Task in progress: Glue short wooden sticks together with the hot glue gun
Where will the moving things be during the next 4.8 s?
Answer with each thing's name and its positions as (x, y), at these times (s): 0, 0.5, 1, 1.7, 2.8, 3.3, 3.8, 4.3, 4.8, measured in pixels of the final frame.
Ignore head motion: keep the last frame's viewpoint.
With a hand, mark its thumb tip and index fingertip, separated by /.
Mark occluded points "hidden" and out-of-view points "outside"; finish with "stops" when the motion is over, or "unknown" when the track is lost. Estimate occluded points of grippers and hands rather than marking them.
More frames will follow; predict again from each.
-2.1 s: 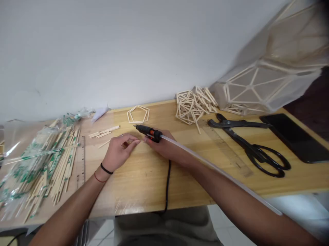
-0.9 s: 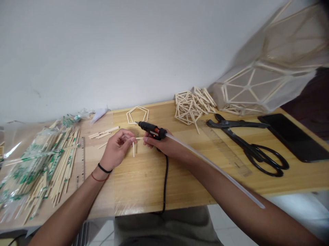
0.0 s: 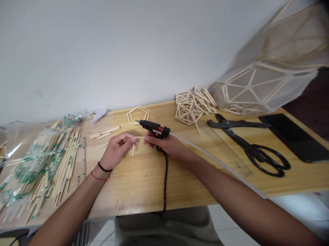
short wooden stick: (133, 148) (131, 147) (129, 150) (135, 147) (127, 141) stops
left hand: (136, 138)/(135, 145) (134, 138)/(136, 143) (135, 141)/(135, 146) (141, 148)/(141, 150) (135, 140)/(135, 142) (136, 138)/(134, 143) (135, 139)/(130, 145) stops

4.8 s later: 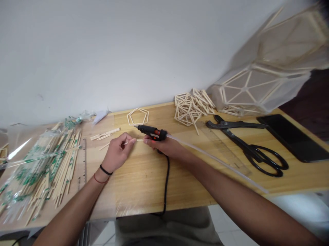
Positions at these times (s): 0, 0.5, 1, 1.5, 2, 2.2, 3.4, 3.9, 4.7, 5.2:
left hand: (135, 139)/(131, 146) (135, 143)/(134, 145) (131, 145)/(132, 147) (132, 145)/(134, 149) (138, 142)/(137, 144) (139, 143)/(142, 143) (142, 144)/(141, 150) (140, 143)/(140, 149) (141, 144)/(139, 150) (140, 142)/(137, 149)
right hand: (144, 140)/(145, 142) (145, 138)/(145, 140) (142, 141)/(146, 143) (144, 137)/(148, 142) (147, 134)/(147, 136) (144, 137)/(144, 138) (141, 143)/(144, 143) (141, 142)/(144, 145) stops

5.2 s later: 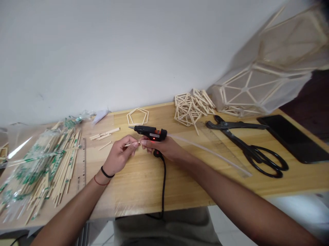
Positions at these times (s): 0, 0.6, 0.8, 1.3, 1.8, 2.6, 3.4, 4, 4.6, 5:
black hot glue gun: (150, 133) (150, 134) (149, 137) (150, 136) (150, 135) (153, 134) (148, 135) (161, 124) (150, 137) (149, 137)
short wooden stick: (132, 144) (133, 145) (134, 146) (135, 148) (135, 149) (133, 146) (136, 145) (134, 144) (137, 145) (140, 147)
short wooden stick: (141, 143) (142, 143) (142, 145) (144, 149) (144, 150) (142, 144) (142, 141) stops
left hand: (139, 143)/(137, 149) (140, 144)/(140, 151) (141, 144)/(140, 152) (142, 148)/(141, 153) (140, 149)/(141, 154) (139, 143)/(138, 150) (141, 144)/(139, 151) (135, 141)/(137, 149) (142, 144)/(141, 150) (144, 146)/(142, 153)
right hand: (140, 143)/(143, 146) (143, 146)/(145, 149) (145, 147)/(146, 146) (143, 150)/(146, 152) (144, 151)/(145, 150) (140, 144)/(143, 146) (143, 147)/(146, 144) (149, 130)/(151, 130) (143, 145)/(144, 145) (144, 149)/(147, 147)

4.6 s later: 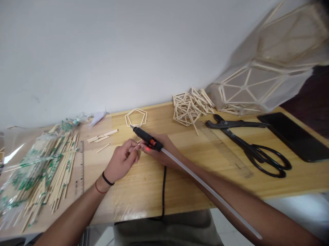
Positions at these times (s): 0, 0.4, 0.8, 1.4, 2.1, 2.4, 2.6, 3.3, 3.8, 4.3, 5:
black hot glue gun: (148, 139) (147, 138) (161, 124) (158, 128) (156, 133) (156, 134) (156, 135) (155, 134) (155, 135) (159, 129) (148, 133)
short wooden stick: (135, 147) (137, 149) (134, 148) (129, 140) (126, 137) (127, 138) (127, 138) (126, 137) stops
left hand: (140, 146)/(139, 152) (142, 148)/(140, 155) (137, 147)/(137, 157) (133, 140)/(135, 142) (128, 137)/(129, 136) (128, 138)/(129, 137) (129, 138)/(130, 137) (128, 137)/(130, 137) (128, 137)/(126, 137) stops
right hand: (141, 146)/(142, 146) (142, 151)/(145, 148) (150, 137)/(152, 137) (145, 134)/(148, 136) (146, 141)/(151, 144) (146, 142)/(151, 145) (145, 144)/(151, 147) (144, 144)/(151, 147) (145, 143)/(151, 146) (148, 136)/(152, 138) (150, 142)/(149, 139)

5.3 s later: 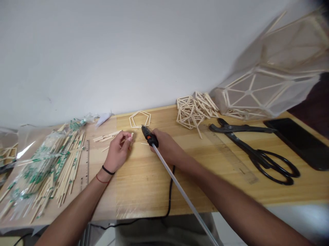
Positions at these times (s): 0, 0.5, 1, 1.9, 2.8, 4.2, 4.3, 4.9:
black hot glue gun: (150, 136) (148, 137) (147, 143) (158, 132) (160, 131) (159, 130) (159, 130) (156, 131)
short wooden stick: (132, 136) (130, 135) (129, 135) (138, 141) (138, 140) (139, 143) stops
left hand: (133, 137)/(131, 139) (131, 136)/(130, 139) (131, 136)/(129, 138) (138, 142)/(137, 143) (139, 142)/(137, 143) (140, 144)/(140, 146) stops
right hand: (152, 145)/(151, 141) (152, 147)/(148, 139) (152, 152)/(146, 142) (145, 148)/(152, 143) (146, 145)/(152, 142) (147, 144)/(153, 139) (148, 143)/(152, 139) (144, 143)/(149, 141)

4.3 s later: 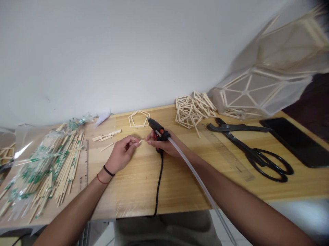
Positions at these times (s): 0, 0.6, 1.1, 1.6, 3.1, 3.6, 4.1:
black hot glue gun: (158, 129) (155, 131) (155, 131) (151, 132) (151, 132) stops

